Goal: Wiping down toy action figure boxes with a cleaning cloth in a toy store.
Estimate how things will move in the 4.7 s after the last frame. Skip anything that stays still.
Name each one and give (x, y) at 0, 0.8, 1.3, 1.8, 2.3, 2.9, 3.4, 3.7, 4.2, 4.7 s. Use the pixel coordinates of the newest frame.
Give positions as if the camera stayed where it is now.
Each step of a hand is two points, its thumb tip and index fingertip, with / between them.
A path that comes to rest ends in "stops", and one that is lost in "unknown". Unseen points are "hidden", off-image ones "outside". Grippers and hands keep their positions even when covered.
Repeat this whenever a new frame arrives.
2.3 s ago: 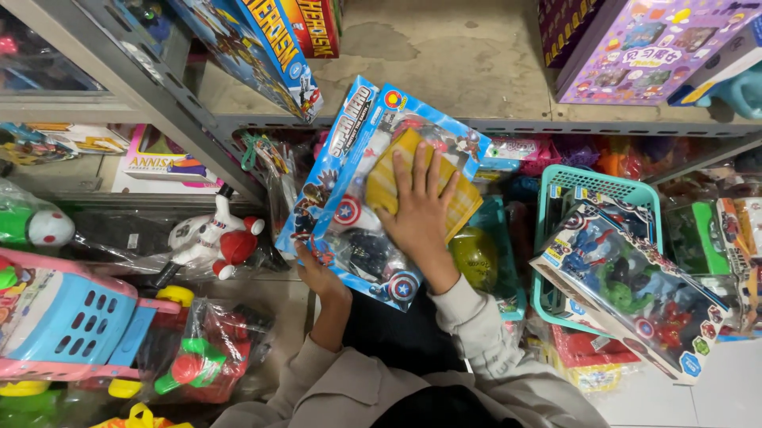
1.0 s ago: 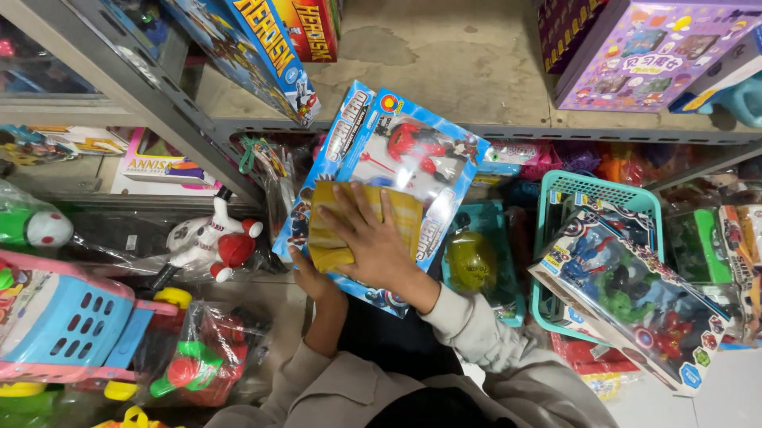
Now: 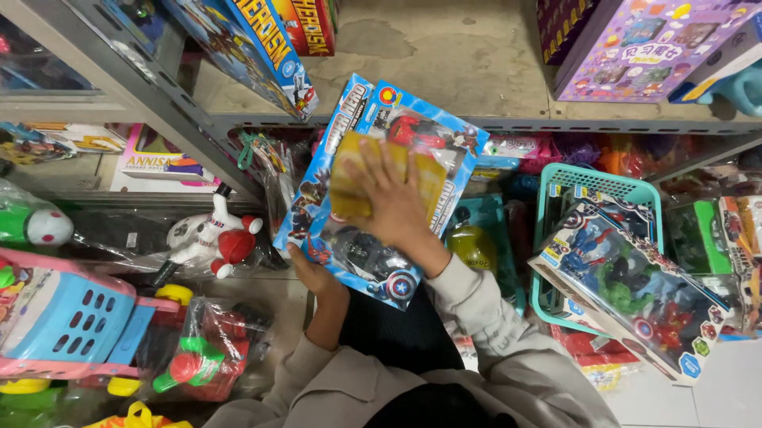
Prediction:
blue Super Hero action figure box: (381, 191) (386, 191) (382, 192) (384, 194) (370, 194) (403, 216) (392, 251) (389, 258) (377, 250) (376, 236)
yellow cleaning cloth: (385, 181) (387, 171) (372, 210) (420, 126) (346, 221) (403, 214) (482, 222) (531, 204) (515, 232) (491, 233)
left hand: (287, 246)/(305, 226) (293, 246)/(311, 227) (293, 246)/(308, 229) (290, 248)/(303, 231) (295, 250)/(299, 234) (356, 310)/(322, 244) (328, 330)/(296, 271) (317, 339)/(292, 286) (278, 326)/(272, 277) (279, 307)/(268, 259)
right hand: (346, 223)/(345, 159) (346, 211)/(350, 146) (333, 250)/(338, 186) (375, 145)/(390, 87) (312, 263)/(302, 207) (349, 262)/(351, 201) (438, 251)/(417, 206) (503, 205)/(501, 174) (516, 209)/(500, 197) (508, 217)/(483, 195)

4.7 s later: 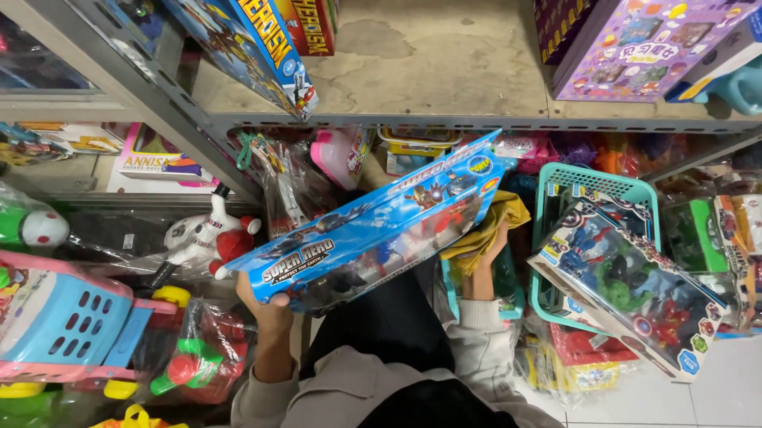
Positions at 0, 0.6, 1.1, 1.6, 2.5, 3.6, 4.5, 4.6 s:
blue Super Hero action figure box: (375, 232) (360, 183) (390, 172) (405, 183) (394, 170) (387, 179) stops
yellow cleaning cloth: (488, 228) (424, 246) (447, 266) (467, 255) (463, 228) (381, 229) (372, 230) (375, 230)
left hand: (280, 301)/(268, 255) (296, 282)/(274, 261) (319, 264)/(294, 247) (332, 269)/(329, 250) (366, 264)/(366, 241) (355, 272)/(360, 244) stops
right hand: (504, 213)/(480, 191) (442, 223)/(423, 216) (443, 245)/(432, 252) (463, 233)/(456, 235) (461, 207)/(465, 191) (345, 261)/(335, 203) (341, 261)/(330, 199) (341, 258)/(339, 193)

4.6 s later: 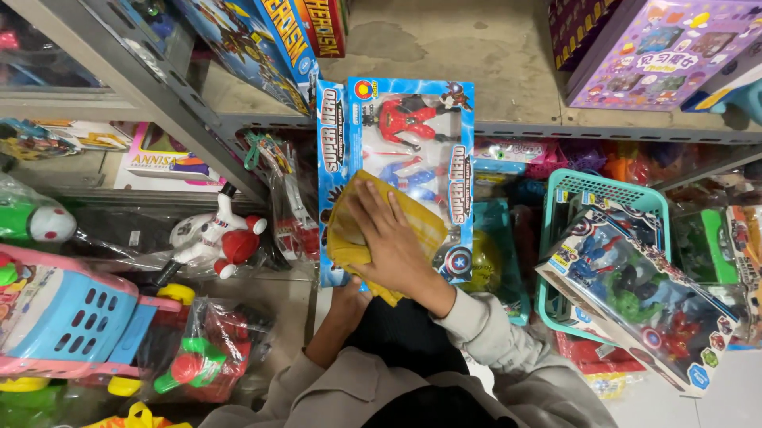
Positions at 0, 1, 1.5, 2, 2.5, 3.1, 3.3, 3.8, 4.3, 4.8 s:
yellow cleaning cloth: (383, 234) (404, 191) (442, 131) (415, 184) (439, 130) (390, 253) (410, 222) (440, 219) (407, 199) (440, 128)
right hand: (349, 261)/(348, 196) (369, 219)/(373, 157) (407, 133)/(430, 81) (375, 191)/(406, 141) (397, 141)/(416, 89) (357, 279)/(364, 216) (375, 249)/(382, 185) (411, 218)/(452, 174) (369, 220)/(377, 162) (406, 124)/(439, 78)

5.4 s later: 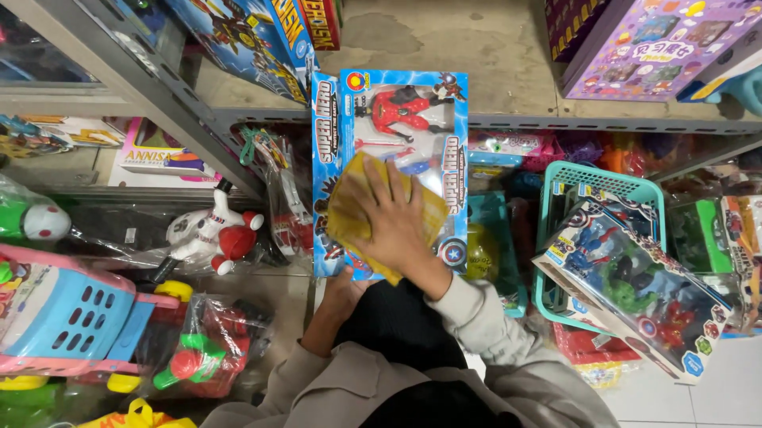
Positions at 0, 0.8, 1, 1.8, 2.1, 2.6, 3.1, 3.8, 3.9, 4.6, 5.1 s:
blue Super Hero action figure box: (391, 174) (393, 178) (392, 178) (389, 175) (388, 178) (390, 177) (390, 179) (401, 173) (392, 177) (393, 224) (399, 243)
yellow cleaning cloth: (386, 214) (439, 158) (438, 196) (433, 203) (441, 225) (388, 236) (442, 203) (466, 269) (458, 273) (507, 220) (534, 211)
left hand: (352, 264)/(362, 239) (353, 268)/(361, 248) (353, 268)/(361, 245) (348, 267)/(363, 251) (345, 269)/(359, 248) (341, 268)/(354, 239) (348, 268)/(359, 249) (345, 264)/(364, 251) (361, 266)/(351, 240) (320, 304)/(308, 290) (300, 295)/(305, 246)
right hand: (345, 236)/(348, 178) (408, 157)/(443, 107) (409, 192)/(445, 144) (398, 208)/(415, 159) (410, 219)/(455, 178) (353, 266)/(346, 206) (415, 199)/(453, 153) (457, 251)/(459, 239) (455, 258)/(457, 247) (513, 198)/(545, 184) (553, 206)/(564, 184)

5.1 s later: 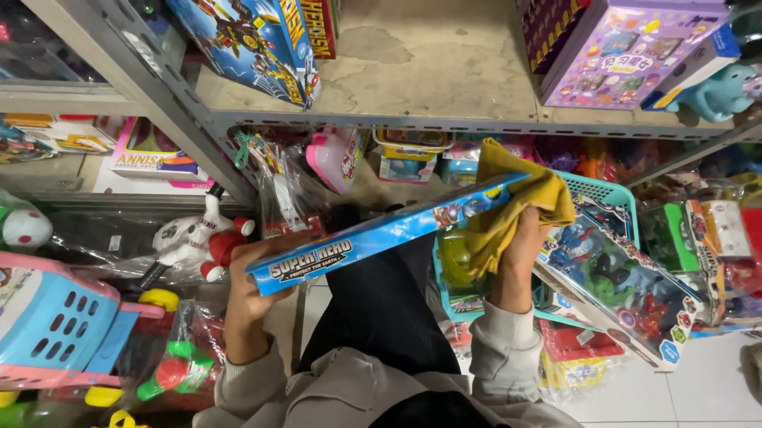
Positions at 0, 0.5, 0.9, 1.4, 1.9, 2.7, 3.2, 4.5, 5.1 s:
blue Super Hero action figure box: (387, 235) (371, 283) (364, 298) (362, 270) (362, 265) (363, 268) (363, 270) (365, 280) (341, 268)
yellow cleaning cloth: (514, 204) (471, 263) (382, 287) (370, 254) (340, 237) (379, 200) (361, 201) (422, 262) (396, 312)
left hand: (290, 285)/(295, 237) (295, 276)/(282, 259) (323, 258)/(320, 236) (259, 242)/(297, 230) (227, 242)/(284, 232) (297, 258)/(297, 246) (291, 259)/(295, 246) (294, 272)/(301, 263) (246, 285)/(254, 270)
right hand: (531, 199)/(541, 179) (484, 268)/(452, 249) (366, 303)/(350, 270) (337, 272)/(349, 214) (311, 267)/(308, 208) (331, 206)/(351, 164) (320, 217)/(317, 178) (409, 251)/(419, 223) (379, 344)/(362, 311)

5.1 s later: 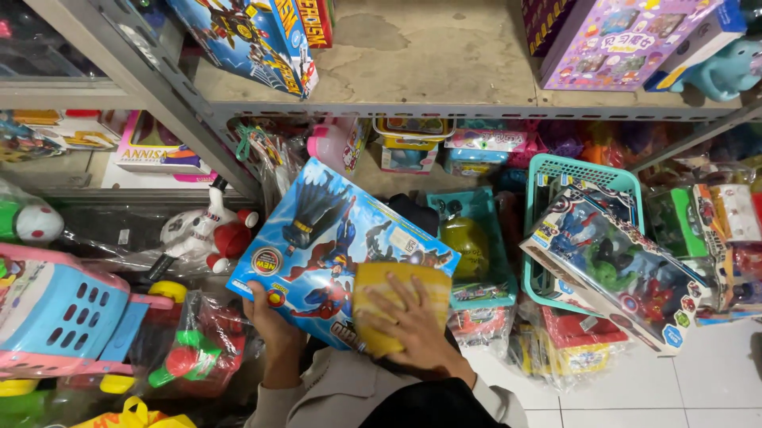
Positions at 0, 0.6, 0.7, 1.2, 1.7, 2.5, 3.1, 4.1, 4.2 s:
blue Super Hero action figure box: (345, 262) (336, 269) (344, 257) (356, 232) (376, 237) (428, 197) (422, 194) stops
yellow cleaning cloth: (400, 304) (440, 270) (424, 292) (426, 297) (478, 262) (410, 222) (426, 192) (399, 206) (363, 222)
left hand: (251, 279)/(259, 264) (240, 281)/(247, 260) (244, 274)/(254, 253) (260, 260)/(258, 240) (302, 250)/(258, 209) (339, 238)/(324, 202) (326, 241)/(330, 209) (322, 249)/(329, 209) (313, 246)/(323, 211)
right hand: (384, 336)/(366, 303) (421, 295)/(411, 268) (409, 318)/(395, 288) (402, 331)/(380, 296) (472, 276)/(465, 260) (384, 242)/(390, 214) (383, 207)/(407, 173) (364, 224)/(389, 190) (327, 247)/(343, 207)

